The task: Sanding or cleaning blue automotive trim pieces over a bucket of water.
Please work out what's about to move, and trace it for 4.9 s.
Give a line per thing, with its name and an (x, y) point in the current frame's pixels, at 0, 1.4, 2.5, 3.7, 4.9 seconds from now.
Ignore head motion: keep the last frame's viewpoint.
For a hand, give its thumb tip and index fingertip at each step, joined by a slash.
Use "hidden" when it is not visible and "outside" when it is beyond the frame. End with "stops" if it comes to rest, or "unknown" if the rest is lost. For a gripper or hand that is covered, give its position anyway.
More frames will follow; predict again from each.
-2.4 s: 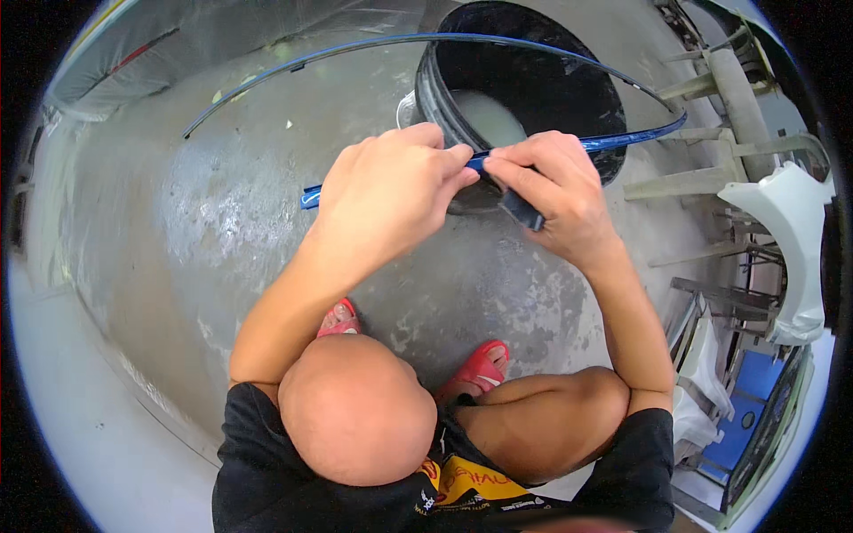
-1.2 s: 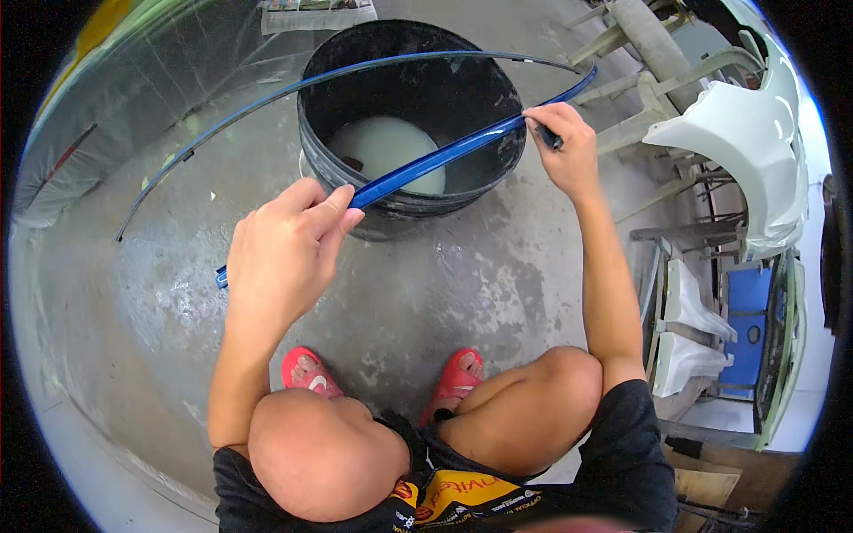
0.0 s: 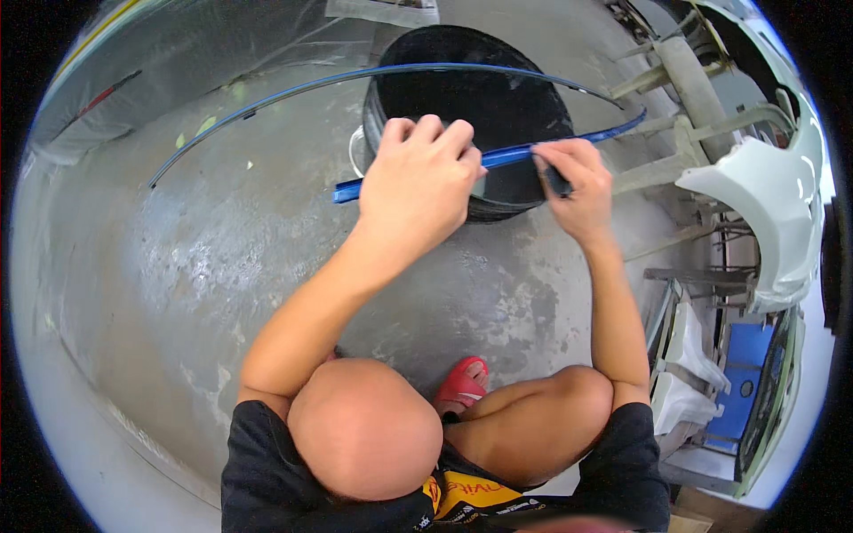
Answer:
glossy blue curved trim strip: (509, 156) (457, 166) (462, 165) (456, 166) (479, 160)
folded black sandpaper: (554, 179) (499, 202) (526, 194) (498, 200) (581, 163)
left hand: (473, 171)/(460, 167) (391, 192)/(389, 173) (391, 190)/(390, 170) (385, 194)/(386, 175) (381, 194)/(381, 175)
right hand: (537, 172)/(531, 148) (498, 188)/(482, 167) (505, 181)/(486, 157) (482, 189)/(460, 160) (561, 152)/(559, 137)

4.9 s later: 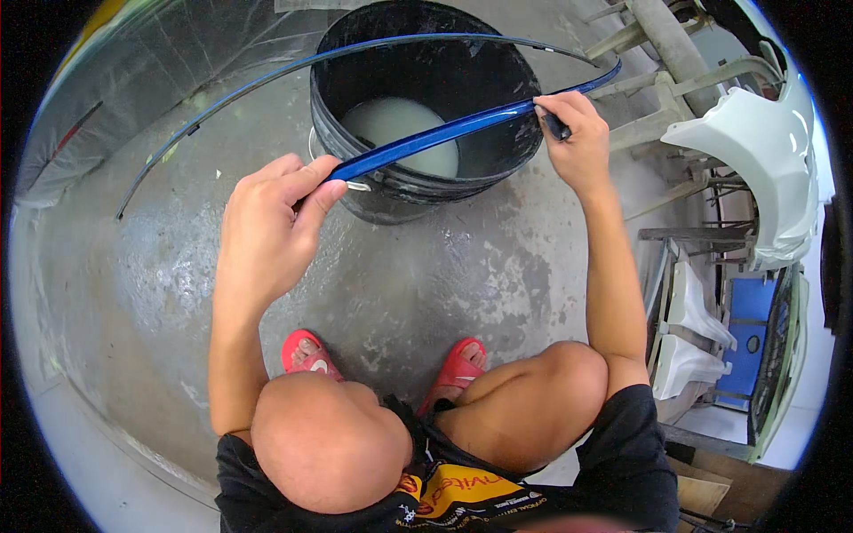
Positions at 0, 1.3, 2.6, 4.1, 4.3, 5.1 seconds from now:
glossy blue curved trim strip: (440, 135) (406, 146) (417, 132) hidden hidden (371, 194)
folded black sandpaper: (556, 125) (466, 175) (499, 80) hidden hidden (578, 178)
right hand: (532, 116)/(528, 99) (446, 172)/(419, 142) (481, 74)/(475, 46) unknown

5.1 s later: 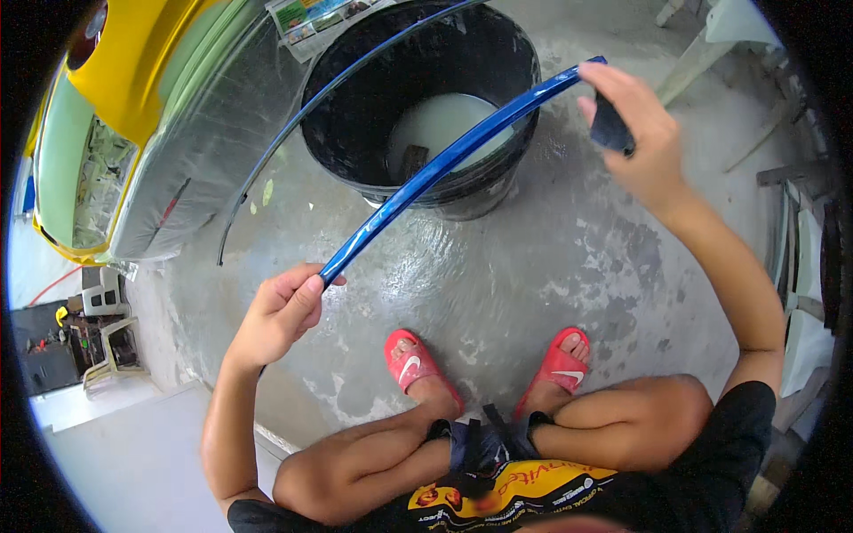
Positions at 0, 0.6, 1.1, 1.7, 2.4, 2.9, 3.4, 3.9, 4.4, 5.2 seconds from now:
glossy blue curved trim strip: (389, 211) (367, 223) (371, 229) (365, 236) stops
folded black sandpaper: (609, 127) (594, 128) (576, 151) (549, 171) (542, 165) (591, 129) (572, 149) (598, 118) (604, 113) (586, 138)
left hand: (320, 275)/(341, 283) (296, 293)/(315, 302) (299, 305)/(311, 305) (297, 311)/(301, 298) stops
right hand: (586, 99)/(586, 65) (575, 103)/(566, 78) (564, 120)/(545, 92) (559, 132)/(540, 98) (553, 124)/(532, 100) (581, 127)/(565, 86) (575, 124)/(553, 92) (592, 109)/(577, 76) (593, 100)/(574, 73) (582, 115)/(563, 82)

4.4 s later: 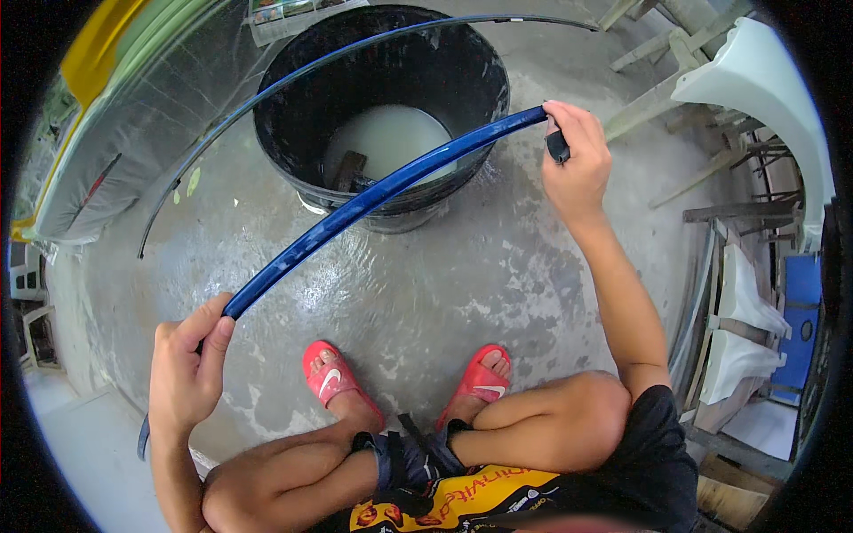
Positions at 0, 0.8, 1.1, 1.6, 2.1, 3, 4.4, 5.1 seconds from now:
folded black sandpaper: (557, 147) (537, 168) (510, 186) (549, 151) (529, 172) (528, 158) (588, 122) (572, 107)
left hand: (225, 318)/(228, 302) (226, 316)/(231, 301) (228, 315)/(232, 302) (226, 314)/(231, 300) (226, 309)/(230, 296) (239, 306)/(242, 296) (230, 306)/(234, 288) (247, 315)/(247, 297)
right hand: (548, 134)/(538, 106) (536, 146)/(528, 113) (524, 153)/(501, 121) (534, 150)/(531, 112) (537, 150)/(532, 113) (518, 155)/(512, 110) (594, 102)/(585, 94) (544, 89)/(548, 100)

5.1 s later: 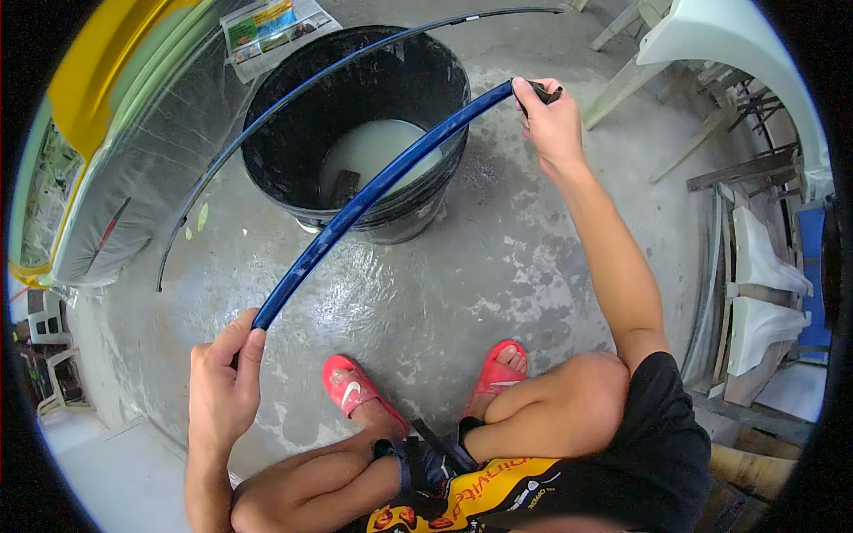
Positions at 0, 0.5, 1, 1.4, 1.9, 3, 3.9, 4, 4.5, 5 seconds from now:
glossy blue curved trim strip: (313, 253) (311, 258) (312, 256) (307, 261) (309, 258) (316, 257) (332, 241) (329, 243) (325, 223) (326, 220)
folded black sandpaper: (544, 93) (531, 94) (529, 95) (534, 89) (533, 93) (512, 100) (519, 90) (518, 91) (398, 183) (457, 105)
left hand: (257, 330)/(257, 314) (260, 332)/(259, 315) (262, 329)/(262, 314) (260, 330)/(260, 314) (260, 327)/(260, 312) (275, 315)/(276, 302) (308, 284)/(310, 258) (307, 281)/(309, 255) (310, 256)/(314, 233) (314, 249)/(315, 226)
right hand: (513, 81)/(520, 91) (496, 82)/(505, 93) (487, 85)/(497, 97) (494, 82)/(504, 94) (506, 74)/(516, 88) (474, 89)/(488, 103) (463, 71)/(482, 87) (458, 68)/(480, 86) (355, 149)/(386, 145) (408, 94)/(435, 103)

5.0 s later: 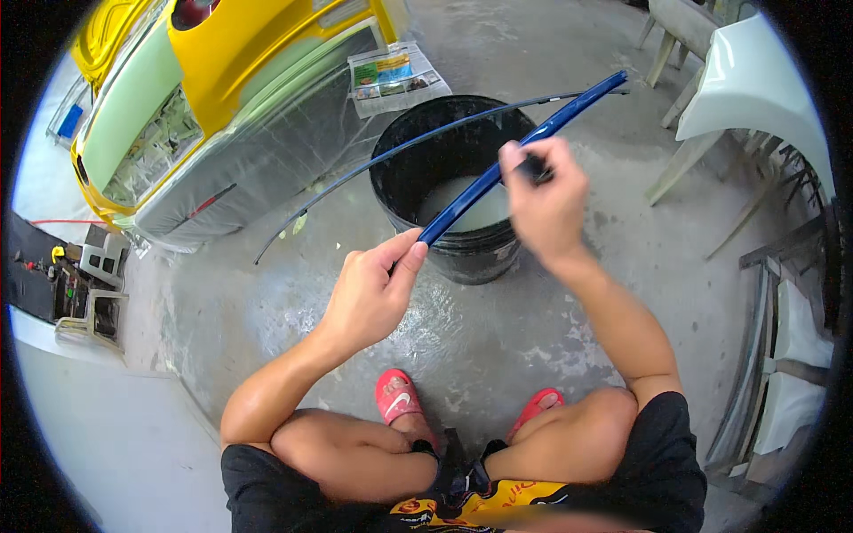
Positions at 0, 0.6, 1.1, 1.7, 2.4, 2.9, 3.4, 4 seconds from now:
glossy blue curved trim strip: (433, 232) (431, 241) (381, 253) (414, 241) (423, 255) (429, 259) (392, 248) (430, 259)
folded black sandpaper: (534, 168) (590, 142) (652, 183) (566, 177) (628, 163) (663, 167) (666, 183) (582, 219)
left hand: (421, 248)/(422, 237) (405, 268)/(406, 257) (344, 287)/(349, 283) (374, 275)/(375, 264) (376, 287)/(381, 279) (367, 296)/(373, 288) (357, 278)/(364, 273) (436, 268)/(423, 261)
right hand: (502, 155)/(520, 164) (567, 124)/(579, 138) (637, 158)/(639, 169) (526, 166)/(560, 156) (597, 136)/(620, 147) (641, 135)/(657, 151) (655, 149)/(651, 159) (547, 207)/(567, 193)

